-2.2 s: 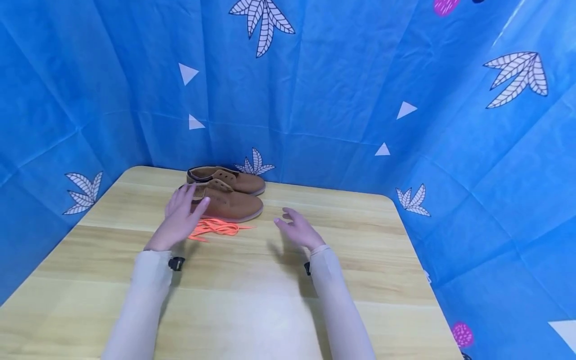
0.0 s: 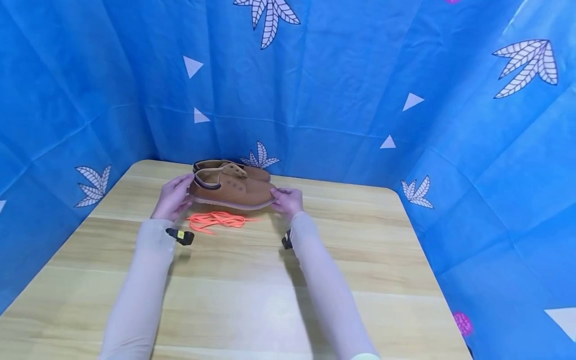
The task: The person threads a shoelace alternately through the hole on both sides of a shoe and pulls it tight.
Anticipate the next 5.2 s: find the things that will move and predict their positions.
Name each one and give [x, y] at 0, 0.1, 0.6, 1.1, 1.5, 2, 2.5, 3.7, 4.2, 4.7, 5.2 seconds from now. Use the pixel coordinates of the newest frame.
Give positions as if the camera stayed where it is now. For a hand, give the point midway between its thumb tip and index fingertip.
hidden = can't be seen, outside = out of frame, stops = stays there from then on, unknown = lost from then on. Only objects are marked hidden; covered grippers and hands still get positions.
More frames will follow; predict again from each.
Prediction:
brown leather shoe: [231, 191] [236, 191] [264, 194] [281, 213] [288, 227] [287, 239] [287, 244] [280, 246] stops
orange shoelace: [217, 220] [217, 220] [217, 220] [217, 220] [217, 220] [217, 220] [217, 220] [217, 220] [235, 222] [228, 220] [219, 211]
left hand: [187, 174] [191, 173] [223, 185] [243, 208] [249, 222] [250, 235] [248, 237] [213, 205] [214, 209] [214, 210] [213, 195]
right hand: [269, 190] [273, 190] [300, 194] [315, 211] [318, 231] [317, 245] [318, 249] [330, 240] [268, 199] [236, 205] [227, 205]

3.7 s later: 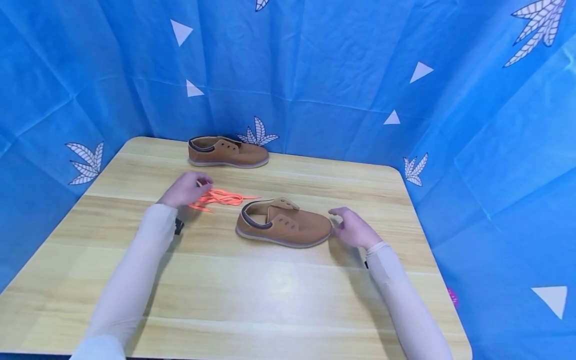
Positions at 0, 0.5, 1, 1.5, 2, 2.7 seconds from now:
orange shoelace: [219, 198] [220, 202] [212, 200] [197, 190] [187, 150] [189, 119]
left hand: [208, 185] [211, 189] [210, 191] [209, 175] [196, 143] [162, 102]
right hand: [328, 220] [265, 179] [232, 185] [223, 185] [225, 156] [227, 122]

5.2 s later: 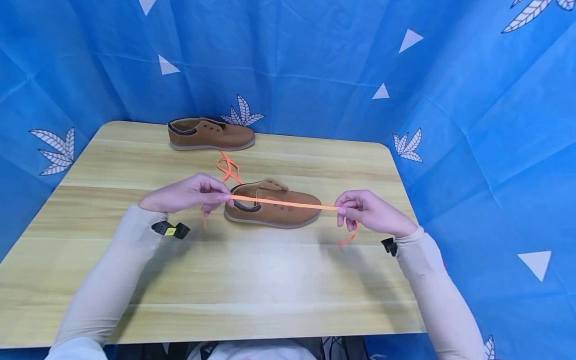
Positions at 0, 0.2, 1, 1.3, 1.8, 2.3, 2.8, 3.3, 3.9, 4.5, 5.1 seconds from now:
orange shoelace: [288, 204] [291, 205] [291, 221] [292, 227] [274, 233] [267, 248] [284, 243] [281, 251] [288, 253] [293, 254] [296, 254]
left hand: [225, 202] [226, 200] [209, 204] [207, 204] [228, 203] [250, 205] [250, 210] [266, 222] [270, 225] [277, 212] [278, 203]
right hand: [333, 213] [344, 216] [372, 245] [376, 249] [295, 203] [254, 211] [273, 224] [269, 229] [273, 233] [278, 224] [281, 220]

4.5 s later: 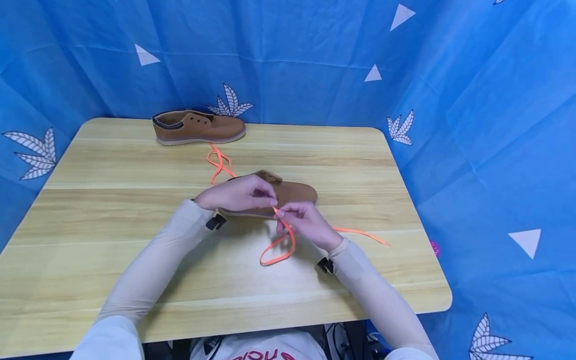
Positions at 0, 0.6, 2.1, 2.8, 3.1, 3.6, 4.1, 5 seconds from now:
brown leather shoe: [274, 194] [274, 196] [270, 199] [270, 201] [267, 202] stops
orange shoelace: [290, 245] [292, 245] [289, 241] [288, 236] [284, 232] [275, 233] [264, 229] [267, 229]
left hand: [271, 205] [272, 195] [273, 195] [271, 188] [274, 180] [280, 165] [274, 180] [271, 178]
right hand: [273, 216] [276, 212] [269, 206] [284, 211] [283, 190] [274, 175] [281, 158] [272, 180]

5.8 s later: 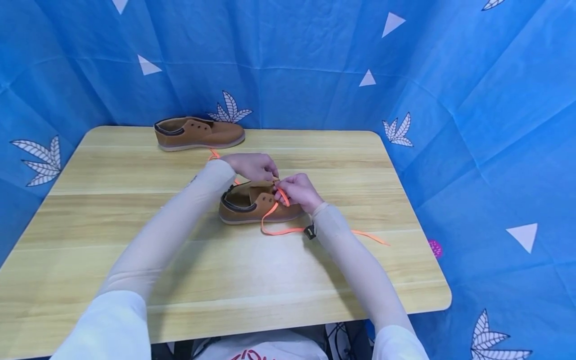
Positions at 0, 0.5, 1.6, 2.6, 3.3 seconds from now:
orange shoelace: [266, 232] [267, 232] [267, 230] [267, 228] [271, 220]
left hand: [272, 177] [272, 176] [267, 146] [274, 133] [278, 117]

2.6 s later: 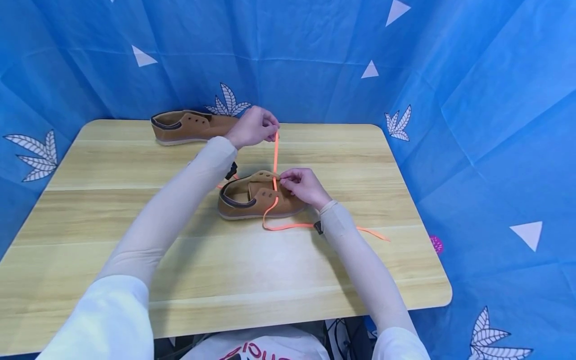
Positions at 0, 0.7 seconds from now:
left hand: [274, 127] [278, 110]

